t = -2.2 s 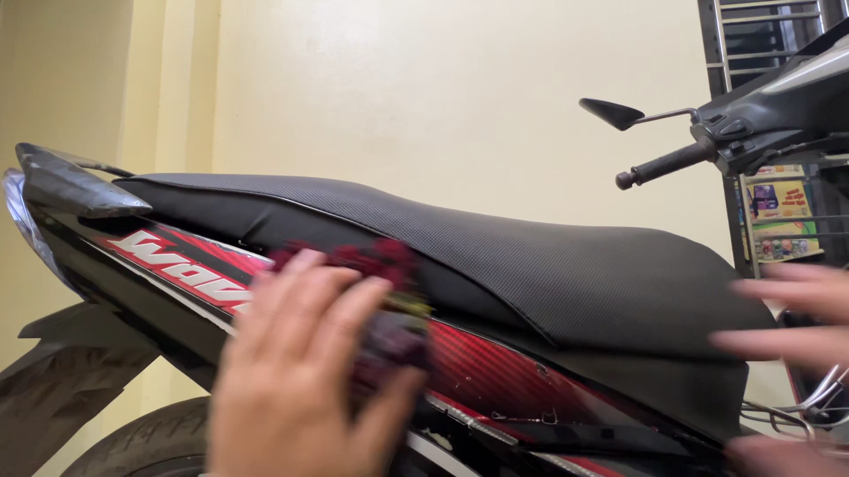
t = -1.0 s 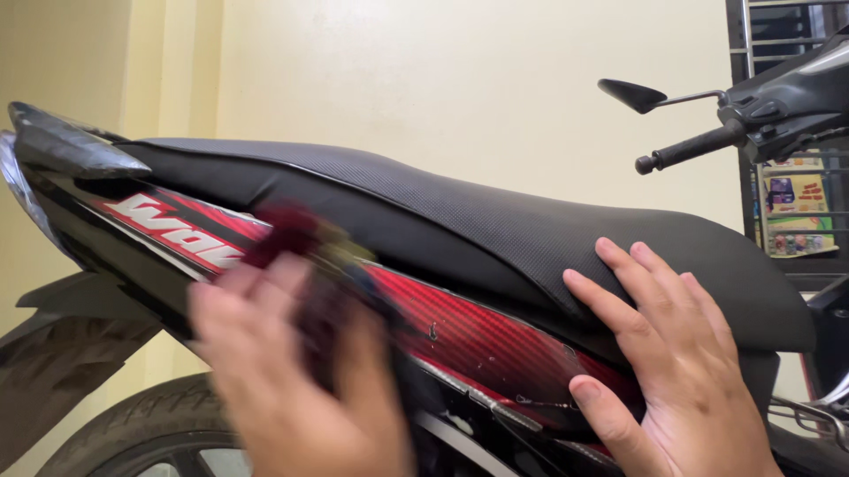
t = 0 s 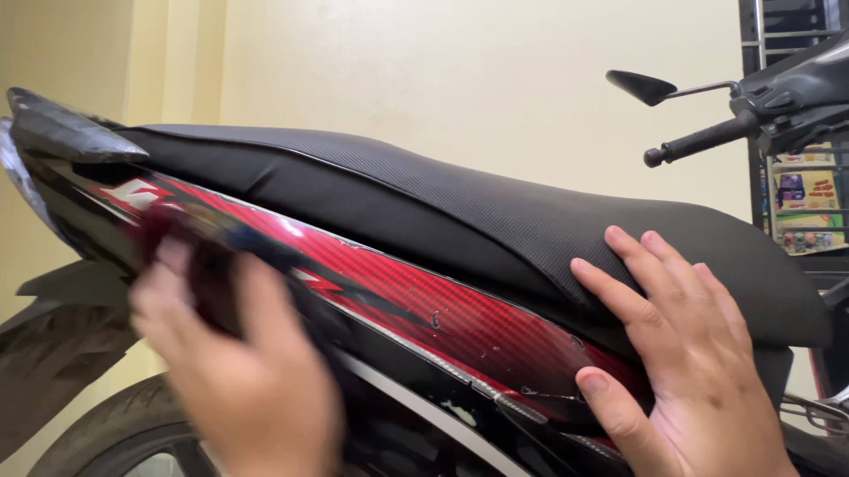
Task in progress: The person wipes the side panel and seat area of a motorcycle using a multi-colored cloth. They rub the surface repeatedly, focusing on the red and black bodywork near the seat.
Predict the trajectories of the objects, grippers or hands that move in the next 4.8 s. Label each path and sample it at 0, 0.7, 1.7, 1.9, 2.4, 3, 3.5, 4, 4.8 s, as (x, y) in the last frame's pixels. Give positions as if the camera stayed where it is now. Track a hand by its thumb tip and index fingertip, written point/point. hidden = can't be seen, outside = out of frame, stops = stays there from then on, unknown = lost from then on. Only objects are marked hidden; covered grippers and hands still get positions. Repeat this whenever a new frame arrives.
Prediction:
multi-colored cloth: (223, 272) (254, 238) (269, 272) (313, 337) (339, 373) (314, 262) (305, 238) (286, 241) (341, 373)
left hand: (245, 269)/(178, 249) (290, 242)/(226, 211) (302, 268)/(234, 243) (348, 339)/(253, 313) (374, 364)/(287, 336) (325, 282)/(326, 234) (327, 251)/(323, 215) (308, 263)/(303, 222) (413, 376)/(296, 344)
right hand: (589, 375)/(581, 270) (581, 380)/(537, 294) (576, 379)/(532, 299) (570, 379)/(531, 299) (574, 378)/(537, 295) (575, 381)/(536, 300) (572, 375)/(538, 297) (572, 383)/(536, 301) (566, 378)/(535, 298)

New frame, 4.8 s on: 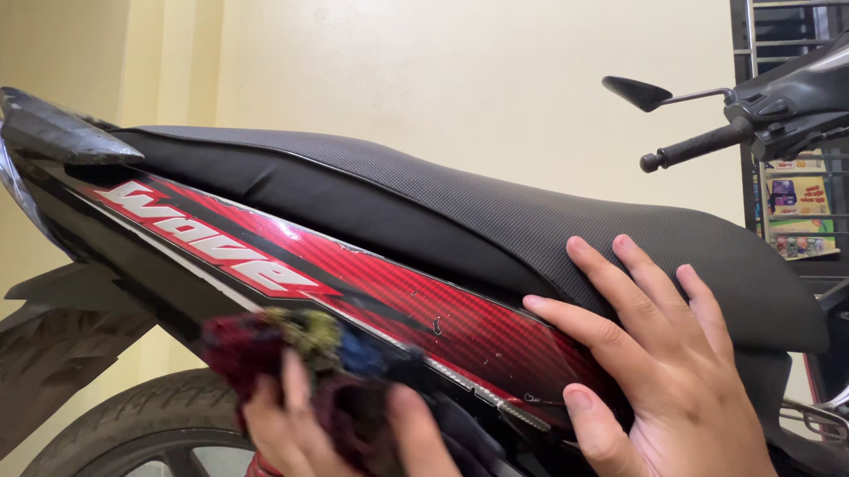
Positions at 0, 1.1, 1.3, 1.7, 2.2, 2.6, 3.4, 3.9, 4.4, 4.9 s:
multi-colored cloth: (338, 384) (323, 268) (254, 216) (260, 217) (213, 228) (303, 354) (336, 266) (383, 259) (367, 262) (293, 318)
left hand: (412, 386)/(292, 354) (349, 310)/(336, 257) (279, 218)/(240, 192) (280, 225)/(266, 198) (236, 230)/(190, 202) (343, 349)/(253, 317) (372, 282)/(354, 248) (408, 279)/(401, 246) (395, 286)/(385, 242) (329, 317)/(246, 287)

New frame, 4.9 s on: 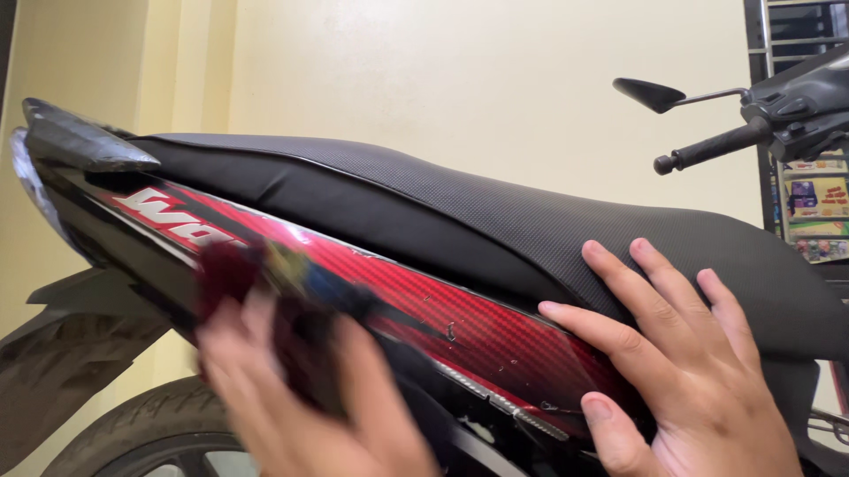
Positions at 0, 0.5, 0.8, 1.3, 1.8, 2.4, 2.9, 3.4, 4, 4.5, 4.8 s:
multi-colored cloth: (305, 325) (320, 361) (213, 246) (255, 228) (256, 225) (385, 245) (529, 313) (581, 323) (654, 369) (670, 392) (661, 395)
left hand: (341, 323)/(258, 292) (381, 365)/(259, 347) (232, 242)/(179, 224) (273, 240)/(237, 208) (262, 244)/(233, 204) (396, 247)/(379, 205) (501, 232)/(591, 282) (362, 145)/(657, 273) (480, 219)/(537, 266) (517, 250)/(538, 261) (515, 320)/(491, 330)
right hand: (594, 400)/(554, 312) (596, 400)/(551, 313) (593, 390)/(557, 310) (591, 393)/(555, 309) (590, 396)/(549, 315) (598, 406)/(556, 320) (601, 335)/(547, 303) (569, 203)/(514, 208) (677, 207)/(578, 286) (756, 196)/(581, 253) (706, 241)/(659, 259)

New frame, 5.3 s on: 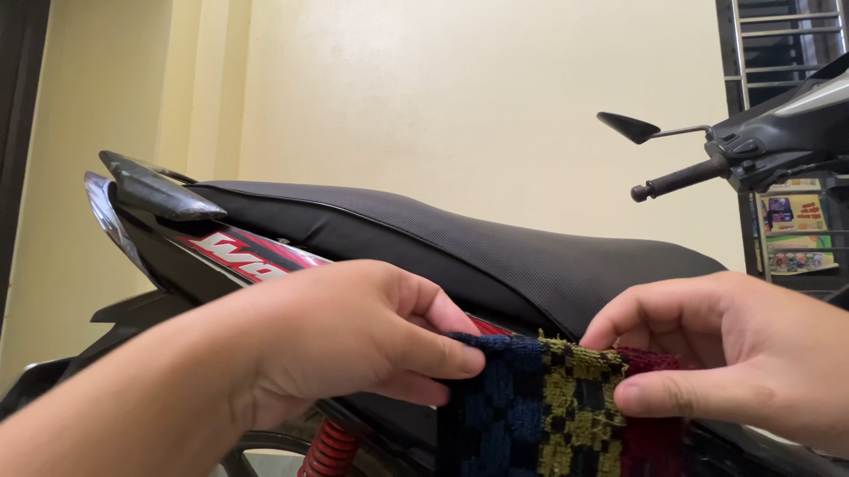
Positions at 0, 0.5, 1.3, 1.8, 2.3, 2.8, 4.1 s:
multi-colored cloth: (564, 404) (559, 408) (566, 391) (567, 387) (562, 375) (442, 338) (332, 292)
left hand: (482, 359)/(468, 359) (438, 360)/(447, 344) (531, 331)/(570, 330) (485, 272)/(445, 315) (488, 303)/(496, 335) (375, 306)/(410, 296) (394, 281)/(302, 245)
right hand: (616, 395)/(586, 365) (633, 406)/(604, 369) (624, 288)/(524, 332) (641, 369)/(604, 260) (612, 308)/(582, 268) (476, 299)/(492, 237) (579, 406)/(580, 316)

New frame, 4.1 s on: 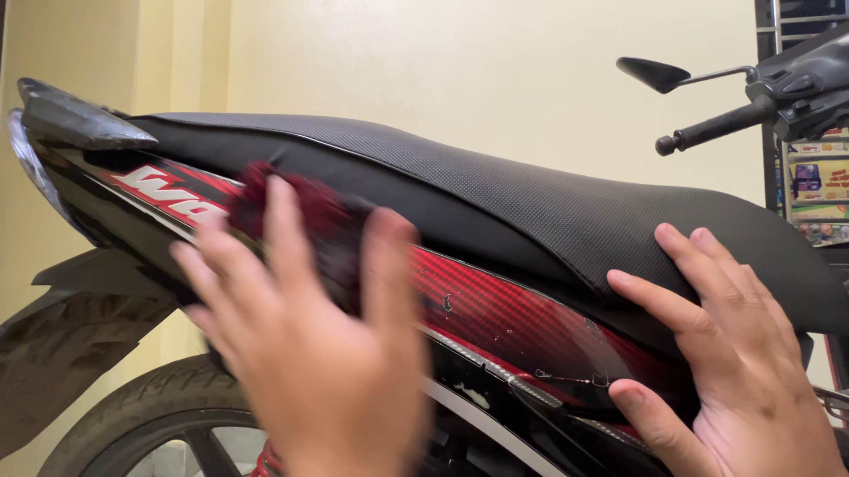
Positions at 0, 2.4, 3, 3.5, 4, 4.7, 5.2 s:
multi-colored cloth: (312, 245) (285, 231) (302, 244) (325, 266) (317, 265) (259, 237) (242, 241)
left hand: (390, 229)/(276, 187) (339, 232)/(286, 177) (361, 261)/(295, 188) (413, 264)/(341, 189) (391, 290)/(309, 194) (333, 247)/(240, 187) (306, 242)/(213, 194)

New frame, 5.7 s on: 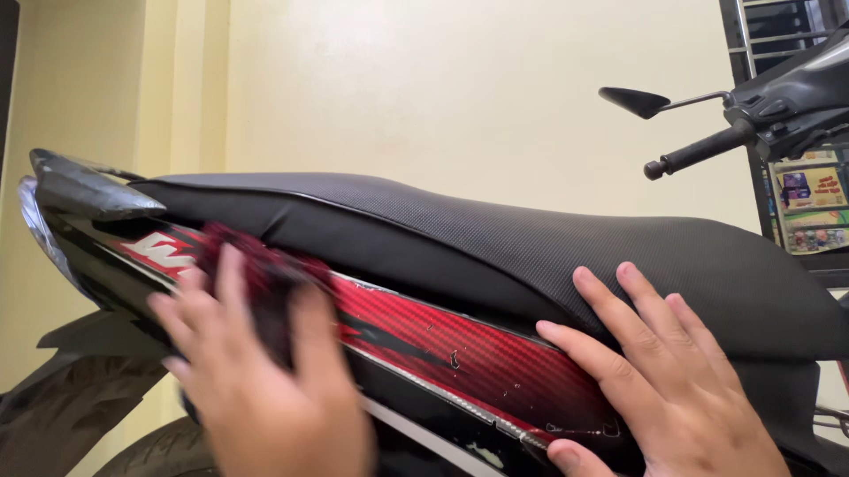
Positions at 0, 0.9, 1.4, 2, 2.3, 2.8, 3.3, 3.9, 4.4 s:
multi-colored cloth: (263, 294) (260, 257) (187, 309) (168, 278) (343, 329) (355, 311) (385, 338) (230, 283) (195, 289)
left hand: (322, 302)/(244, 257) (311, 268)/(290, 236) (235, 320)/(172, 293) (217, 273)/(138, 256) (369, 378)/(339, 292) (372, 342)/(364, 275) (405, 378)/(389, 290) (285, 308)/(234, 253) (249, 310)/(183, 267)
right hand: (551, 440)/(550, 326) (562, 445)/(551, 329) (557, 438)/(548, 324) (553, 439)/(544, 325) (564, 431)/(552, 321) (569, 431)/(554, 322) (572, 431)/(555, 323) (565, 429)/(549, 319) (552, 434)/(548, 320)

